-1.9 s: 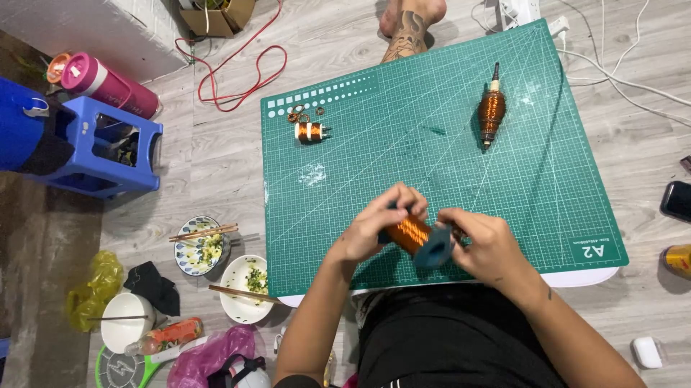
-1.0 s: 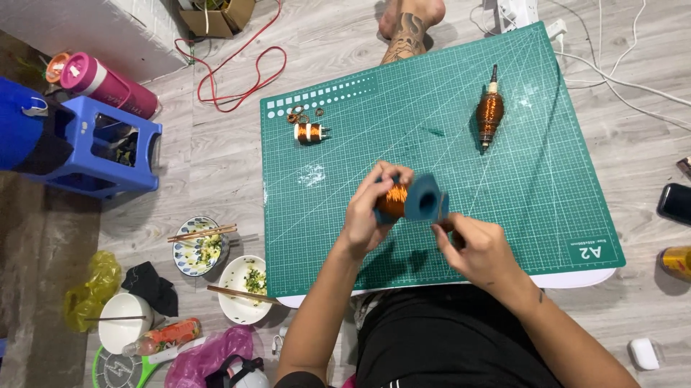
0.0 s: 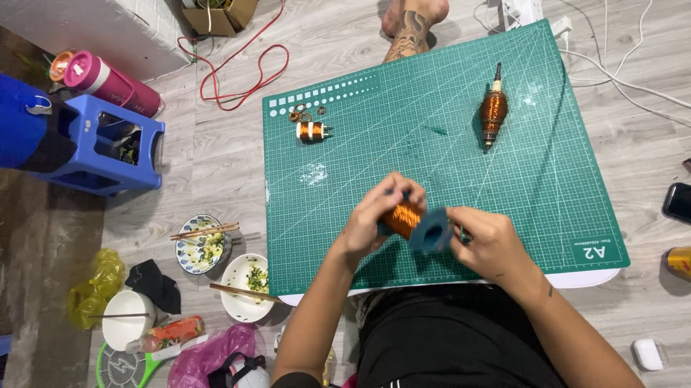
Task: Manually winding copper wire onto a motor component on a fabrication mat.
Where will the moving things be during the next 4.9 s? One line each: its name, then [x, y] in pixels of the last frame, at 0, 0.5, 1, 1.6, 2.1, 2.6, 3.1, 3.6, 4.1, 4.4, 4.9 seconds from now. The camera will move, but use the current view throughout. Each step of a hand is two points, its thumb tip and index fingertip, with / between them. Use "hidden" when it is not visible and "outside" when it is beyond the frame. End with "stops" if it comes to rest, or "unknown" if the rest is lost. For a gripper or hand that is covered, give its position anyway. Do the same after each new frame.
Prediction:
blue spool of copper wire: [411, 223] [423, 208] [421, 247] [410, 189] [422, 236] [373, 150] [387, 198] [383, 154] [380, 185] [392, 189] [370, 167]
left hand: [401, 189]/[402, 196] [405, 193]/[407, 195] [416, 223]/[411, 222] [392, 176]/[388, 183] [418, 217]/[416, 215] [355, 139]/[356, 141] [389, 182]/[386, 176] [363, 141]/[364, 145] [377, 159]/[379, 160] [387, 171]/[385, 169] [361, 150]/[359, 149]
right hand: [447, 229]/[441, 218] [438, 231]/[434, 224] [446, 220]/[443, 216] [430, 226]/[430, 224] [446, 204]/[444, 200] [406, 178]/[408, 178] [417, 168]/[418, 167] [409, 173]/[407, 169] [415, 161]/[409, 159] [414, 169]/[410, 166] [405, 184]/[404, 182]

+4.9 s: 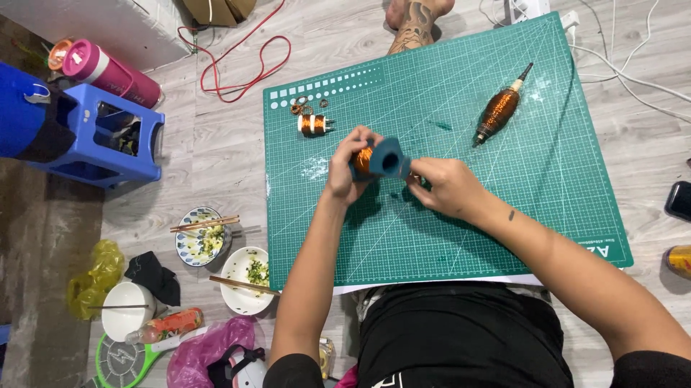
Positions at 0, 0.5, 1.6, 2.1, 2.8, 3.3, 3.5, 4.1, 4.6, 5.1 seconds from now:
blue spool of copper wire: [376, 160] [400, 177] [398, 158] [388, 151] [412, 184] [393, 148] [397, 145] [414, 154] [415, 163] [413, 174]
left hand: [366, 142]/[364, 141] [392, 161]/[391, 158] [383, 144]/[379, 144] [373, 130]/[379, 135] [404, 168]/[407, 164] [378, 135]/[380, 141] [381, 133]/[398, 139] [400, 150]/[415, 145] [419, 172]/[402, 117] [415, 193]/[420, 154]
right hand: [410, 178]/[410, 176] [427, 157]/[427, 153] [423, 162]/[419, 160] [416, 167]/[414, 169] [436, 147]/[434, 145] [413, 175]/[418, 178] [416, 163]/[419, 165] [431, 154]/[417, 144] [434, 154]/[421, 144] [430, 172]/[420, 158]

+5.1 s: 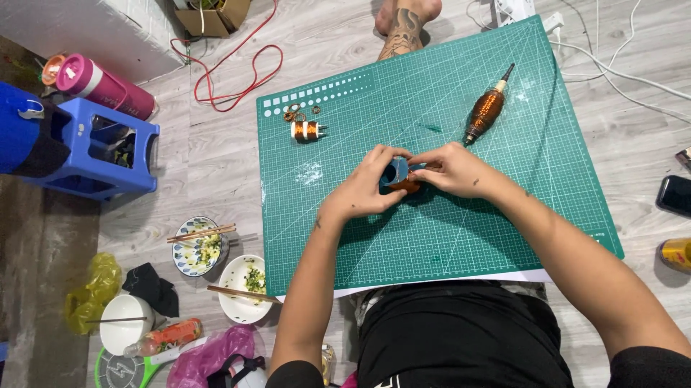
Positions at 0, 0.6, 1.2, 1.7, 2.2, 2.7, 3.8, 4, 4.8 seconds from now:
blue spool of copper wire: [403, 177] [407, 185] [382, 159] [377, 156] [389, 185] [396, 175] [378, 178] [359, 161] [360, 161]
left hand: [405, 196]/[410, 157] [402, 173]/[396, 169] [354, 141]/[379, 145] [361, 136]/[362, 146] [372, 164]/[388, 166] [382, 154]/[403, 147] [364, 155]/[384, 161] [341, 143]/[359, 148] [341, 144]/[355, 148]
right hand: [420, 175]/[410, 161] [414, 170]/[408, 168] [412, 172]/[412, 176] [405, 179]/[400, 181] [416, 168]/[408, 166] [428, 153]/[418, 154] [409, 171]/[407, 175] [396, 198]/[391, 195] [393, 197]/[391, 195]

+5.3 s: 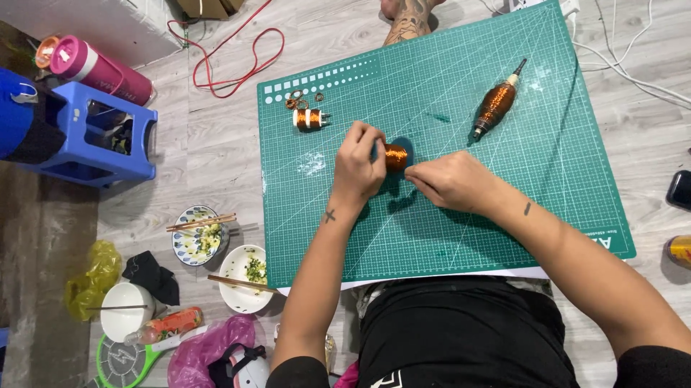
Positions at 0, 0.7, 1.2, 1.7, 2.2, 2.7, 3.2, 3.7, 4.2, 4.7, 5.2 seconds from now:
blue spool of copper wire: [393, 156] [398, 168] [384, 136] [398, 125] [403, 138] [405, 148] [403, 150] [405, 155] [405, 168] [385, 138] [384, 132]
left hand: [377, 141]/[384, 148] [384, 145]/[400, 151] [343, 127]/[370, 131] [408, 137]/[378, 130] [407, 152]/[400, 108] [407, 166]/[411, 127] [413, 167]/[411, 129] [420, 165]/[409, 125] [411, 177]/[399, 148] [357, 125]/[373, 124] [359, 125]/[369, 129]
right hand: [413, 172]/[415, 177] [428, 149]/[410, 145] [420, 156]/[415, 150] [420, 153]/[418, 145] [428, 143]/[428, 137] [424, 145]/[424, 142] [423, 145]/[418, 141] [423, 143]/[418, 137] [424, 139]/[421, 140] [417, 149]/[414, 156] [401, 167]/[398, 166]

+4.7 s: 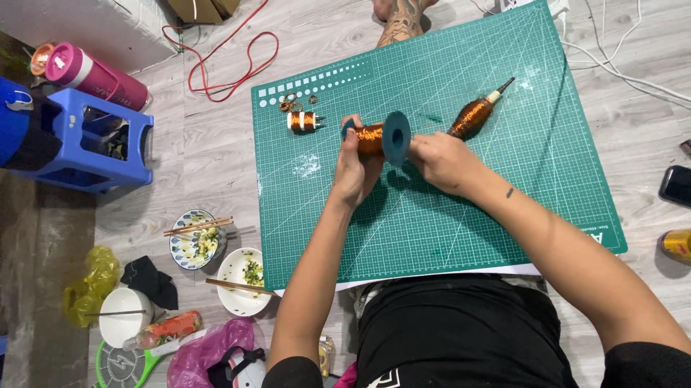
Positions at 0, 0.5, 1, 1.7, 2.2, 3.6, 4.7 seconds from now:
blue spool of copper wire: [376, 139] [375, 134] [379, 134] [394, 144] [396, 145] [390, 147] [308, 133]
spindle-shaped copper coil on a shaft: [473, 116] [473, 116] [473, 116] [473, 116] [473, 116] [473, 116] [477, 102]
left hand: [347, 127]/[363, 126] [350, 126]/[360, 131] [375, 127]/[358, 130] [405, 152]/[387, 130] [415, 153]/[396, 116] [410, 163]/[371, 120] [327, 138]/[285, 111]
right hand: [409, 149]/[406, 157] [393, 168]/[390, 166] [397, 166]/[397, 167] [408, 149]/[410, 147] [415, 141]/[411, 136] [520, 95]/[490, 73] [517, 100]/[509, 90]

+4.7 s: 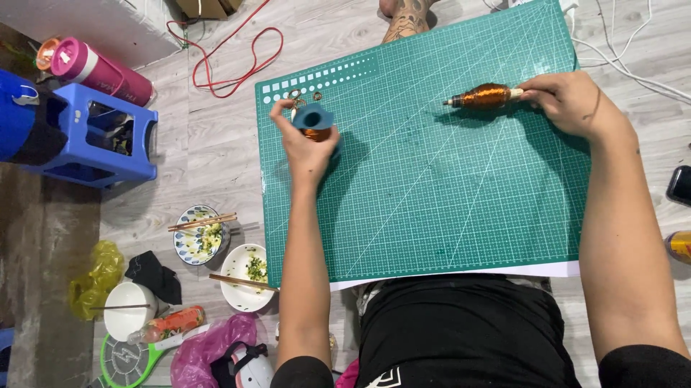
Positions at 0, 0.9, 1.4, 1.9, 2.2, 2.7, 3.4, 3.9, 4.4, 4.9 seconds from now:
blue spool of copper wire: [314, 126] [204, 194] [373, 157] [395, 153] [401, 157] [392, 159] [405, 171] [402, 178] [406, 181] [374, 155]
spindle-shaped copper coil on a shaft: [487, 97] [501, 88] [507, 87] stops
left hand: [333, 132]/[291, 103] [230, 188]/[146, 159] [395, 167]/[362, 112] [414, 159]/[381, 118] [420, 151]/[399, 128] [394, 147]/[390, 134] [409, 159]/[412, 144] [410, 160]/[398, 158] [399, 158]/[407, 170] [345, 132]/[364, 145]
right hand: [528, 96]/[519, 85] [541, 68]/[528, 55] [446, 149]/[433, 124] [424, 159]/[418, 157] [428, 156]/[419, 150] [420, 150]/[411, 149] [422, 154]/[413, 154] [419, 157]/[412, 162] [424, 152]/[417, 161] [419, 171]/[399, 171]

